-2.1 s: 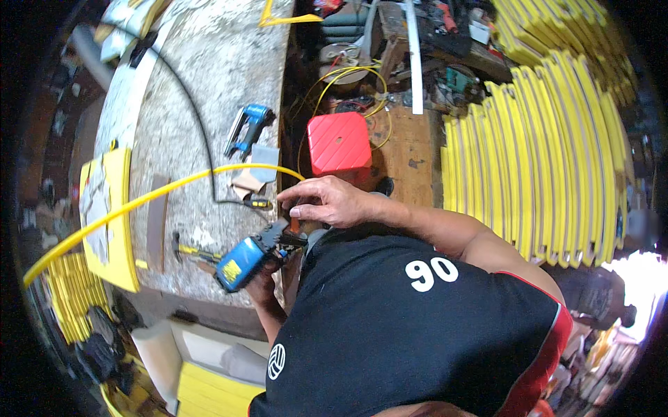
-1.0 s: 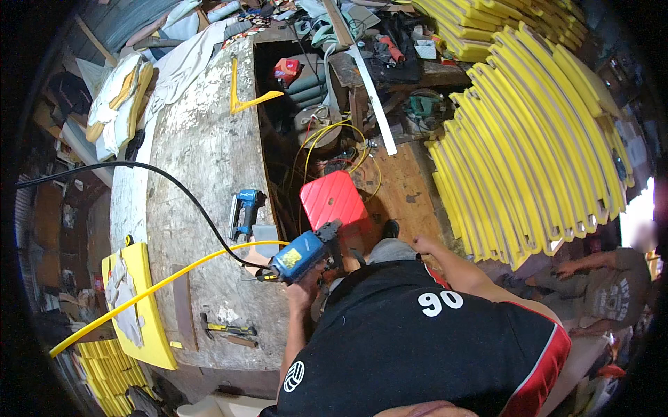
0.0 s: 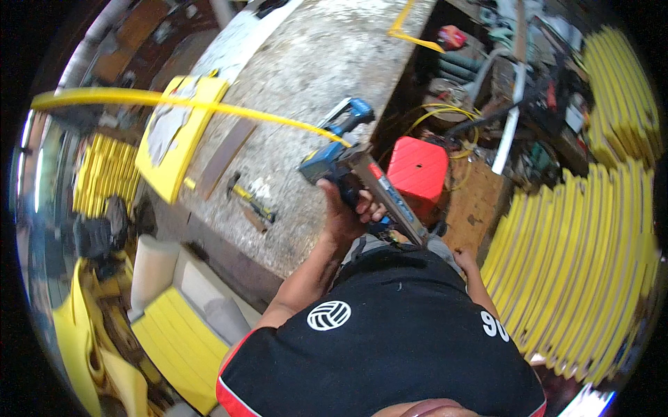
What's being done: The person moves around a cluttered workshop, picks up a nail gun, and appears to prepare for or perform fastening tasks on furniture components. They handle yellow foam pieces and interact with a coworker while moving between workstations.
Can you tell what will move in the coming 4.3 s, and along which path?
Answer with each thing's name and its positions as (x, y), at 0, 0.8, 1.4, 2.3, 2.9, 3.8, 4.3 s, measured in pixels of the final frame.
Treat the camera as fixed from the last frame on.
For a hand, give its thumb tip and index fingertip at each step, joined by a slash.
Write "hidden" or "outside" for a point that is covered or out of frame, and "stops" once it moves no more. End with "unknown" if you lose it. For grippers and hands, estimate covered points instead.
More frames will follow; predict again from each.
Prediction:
blue pneumatic nail gun: (350, 177) (318, 196) (305, 195) (300, 195) (301, 192) (295, 199) (309, 216)
black air hose: (426, 60) (462, 143) (431, 118) (423, 111) (416, 108) (397, 100) (391, 135)
left hand: (311, 185)/(362, 199) (281, 196)/(323, 191) (285, 194)/(311, 188) (282, 194)/(304, 190) (282, 190)/(306, 188) (280, 195)/(297, 192) (298, 207)/(308, 210)
right hand: (452, 252)/(454, 250) (449, 242)/(453, 241) stops

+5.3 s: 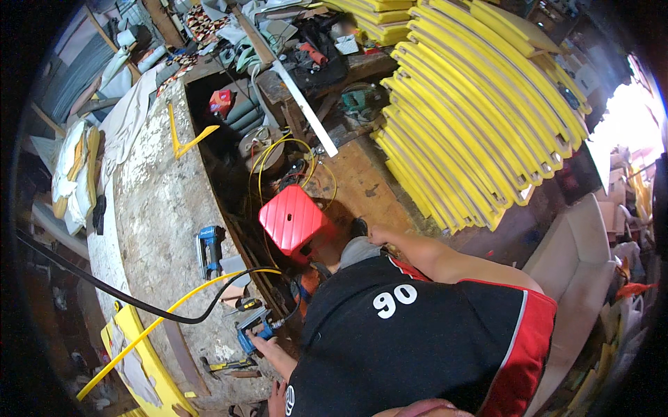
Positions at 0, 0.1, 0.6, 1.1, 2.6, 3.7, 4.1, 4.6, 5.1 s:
blue pneumatic nail gun: (210, 249) (210, 249) (210, 249) (210, 249) (209, 255) (238, 164) (322, 141) (378, 102) (339, 93)
blue pneumatic nail gun: hidden hidden hidden hidden (569, 96) (569, 96) (569, 96) (569, 92) (479, 43)
black air hose: (188, 320) (186, 323) (204, 326) (242, 280) (217, 389) stops
left hand: (250, 335)/(254, 330) (248, 333)/(258, 331) (252, 331)/(271, 336) (255, 332)/(274, 336) (219, 258)/(212, 260) (241, 176)/(239, 174) (320, 145)/(318, 151) (376, 106)/(374, 110) (341, 99)/(340, 104)
right hand: (367, 242)/(374, 238) (368, 242)/(374, 239) (364, 239)/(365, 237) (371, 238)/(373, 235) (414, 205)/(419, 206) (382, 125)/(383, 124) (587, 108)/(593, 115) (575, 99)/(576, 103) (483, 70)/(485, 71)

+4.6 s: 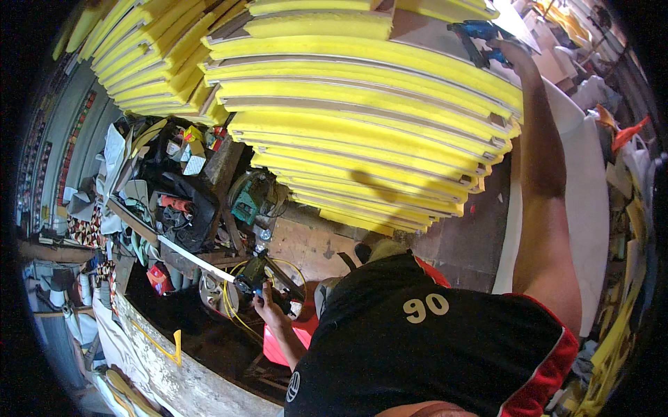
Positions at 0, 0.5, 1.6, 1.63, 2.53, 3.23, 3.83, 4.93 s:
blue pneumatic nail gun: (261, 277) (226, 290) (224, 344) (219, 342) (163, 313) (143, 279) (145, 235) (131, 229)
blue pneumatic nail gun: (480, 42) (301, 168) (177, 219) (175, 216) (148, 184) stops
left hand: (263, 283)/(266, 283) (233, 294)/(236, 294) (231, 352)/(240, 348) (227, 350)/(236, 345) (168, 329)/(174, 315) (146, 278)/(153, 280) (231, 305)/(239, 309) (285, 304)/(294, 305)
right hand: (488, 38)/(492, 42) (331, 183)/(337, 171) (181, 215)/(184, 214) (178, 212)/(181, 211) (164, 213)/(164, 211) (153, 275)/(156, 278) (144, 234)/(150, 241) (138, 237)/(136, 237)

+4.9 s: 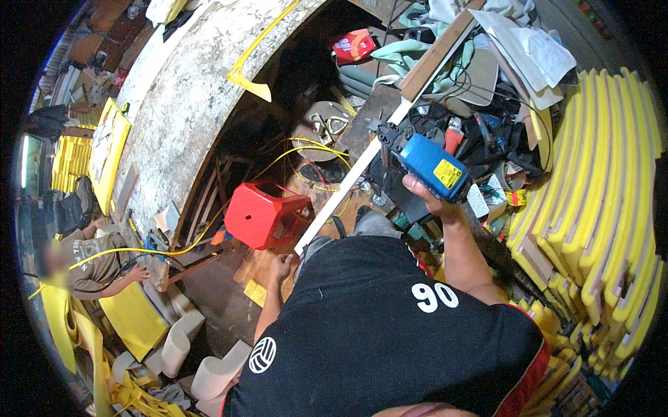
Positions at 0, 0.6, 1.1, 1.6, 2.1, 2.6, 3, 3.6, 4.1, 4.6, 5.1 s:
blue pneumatic nail gun: (426, 165) (438, 178) (418, 170) (419, 180) (417, 179) (425, 161) (447, 148) (480, 116) (494, 125) (494, 125) hidden
left hand: (292, 255)/(290, 258) (293, 234)/(291, 231) (370, 224)/(368, 198) (395, 252)/(388, 202) (392, 254)/(387, 197) (375, 231)/(378, 197) (303, 242)/(298, 230) (282, 270)/(278, 266) (288, 278)/(284, 274) (279, 277)/(275, 273) (264, 313)/(263, 312)
right hand: (406, 180)/(408, 169) (411, 194)/(416, 180) (439, 185)/(408, 182) (457, 170)/(423, 177) (458, 159)/(444, 191) (451, 152)/(430, 152) (447, 160)/(460, 151) (482, 123)/(485, 121) (420, 155)/(422, 146) (378, 195)/(379, 182) (316, 239)/(316, 227)

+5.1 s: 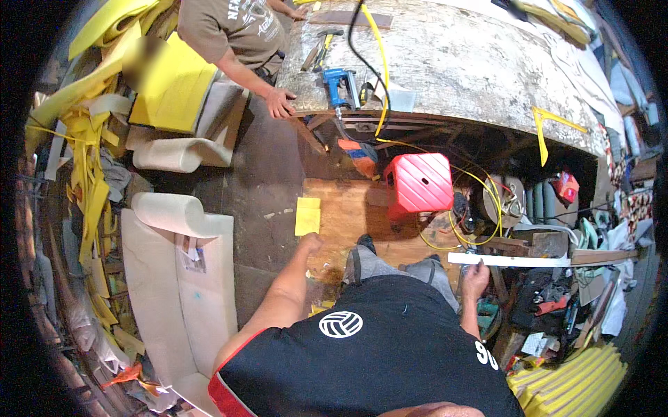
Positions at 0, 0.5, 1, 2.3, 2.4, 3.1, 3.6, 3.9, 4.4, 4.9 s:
blue pneumatic nail gun: (338, 88) (338, 88) (338, 88) (333, 73) (329, 70) (440, 122) (528, 250) (512, 301) (508, 312) (503, 262)
black air hose: (355, 50) (355, 50) (355, 50) (383, 27) (364, 19) (418, 41) (386, 51) (402, 57) (414, 40) (450, 68)
left hand: (323, 244)/(318, 241) (339, 224)/(335, 223) (332, 135)/(330, 138) (341, 82)/(334, 81) (341, 88)/(334, 84) (398, 152)/(423, 128) (454, 157)/(476, 129) (456, 106)/(472, 93) (462, 125)/(488, 113) (447, 190)/(483, 184)
right hand: (475, 267)/(483, 261) (447, 237)/(454, 232) (448, 239)/(454, 238) (376, 127)/(379, 126) (370, 115)/(374, 104) (430, 159)/(433, 146) (533, 254)/(529, 239) (518, 308)/(519, 293) (514, 325)/(515, 313) (519, 260)/(513, 254)

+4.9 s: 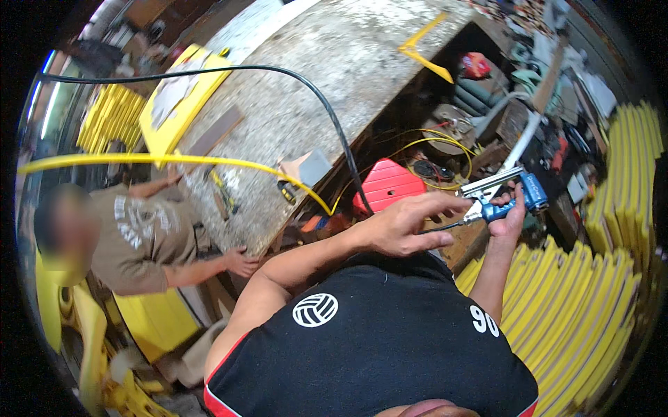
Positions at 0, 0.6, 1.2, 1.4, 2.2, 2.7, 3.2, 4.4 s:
blue pneumatic nail gun: (511, 198) (320, 202) (264, 210) (264, 203) (273, 194) (273, 194) hidden hidden
black air hose: (332, 115) (179, 231) (179, 228) (176, 236) (237, 210) hidden hidden hidden
left hand: (447, 240)/(464, 203) (286, 265)/(277, 245) (216, 274)/(210, 236) (187, 259)/(208, 227) (320, 229)/(330, 221) (404, 321)/(406, 313) (396, 342)/(396, 332) outside/(470, 412)
right hand: (520, 184)/(512, 184) (321, 230)/(318, 216) (257, 207)/(263, 212) (260, 201)/(269, 203) (404, 283)/(409, 283) (353, 366)/(349, 367) (360, 399)/(358, 396) outside

